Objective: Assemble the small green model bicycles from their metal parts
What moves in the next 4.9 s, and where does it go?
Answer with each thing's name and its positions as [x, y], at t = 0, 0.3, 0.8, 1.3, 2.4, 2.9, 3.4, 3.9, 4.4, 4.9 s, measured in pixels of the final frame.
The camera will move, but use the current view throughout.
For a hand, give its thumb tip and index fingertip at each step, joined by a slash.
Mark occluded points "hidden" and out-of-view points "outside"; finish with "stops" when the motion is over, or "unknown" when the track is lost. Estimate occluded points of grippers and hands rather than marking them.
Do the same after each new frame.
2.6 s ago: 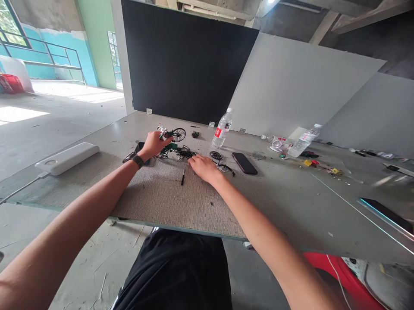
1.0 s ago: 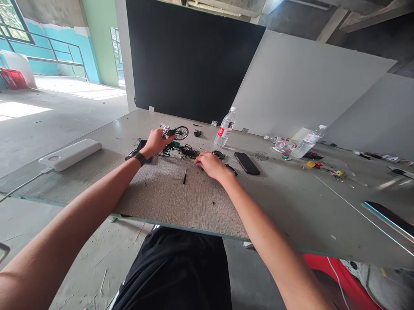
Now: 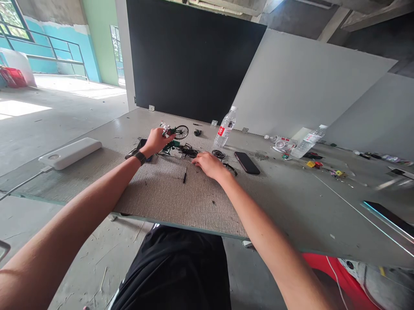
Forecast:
green model bicycle with black spoked wheels: [171, 134] [172, 134] [172, 134] [171, 134] [171, 135] [171, 135] [171, 135] [171, 135] [172, 136] [177, 150]
tiny metal bicycle part: hidden hidden hidden hidden [204, 144] [203, 146] [200, 148] [198, 150] stops
left hand: [175, 135]/[166, 140] [175, 136]/[166, 139] [175, 135]/[168, 139] [175, 136]/[167, 140] [175, 136]/[167, 140] [175, 136]/[168, 140] [175, 136]/[168, 140] [175, 136]/[167, 140] [177, 135]/[170, 139] [185, 144]/[179, 148]
right hand: [197, 163]/[192, 164] [197, 162]/[192, 165] [196, 163]/[193, 164] [197, 159]/[194, 160] [205, 142]/[202, 141] [203, 144]/[202, 146] [200, 147]/[198, 147] [197, 149]/[197, 149] stops

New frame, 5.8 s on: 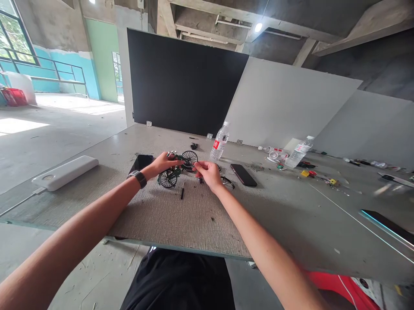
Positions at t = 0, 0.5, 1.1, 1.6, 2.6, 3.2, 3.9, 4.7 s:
left hand: [185, 162]/[178, 167] [185, 162]/[178, 167] [182, 156]/[171, 161] [186, 160]/[175, 166] [188, 160]/[175, 165] [187, 160]/[175, 165] [187, 161]/[176, 166] [186, 161]/[179, 166]

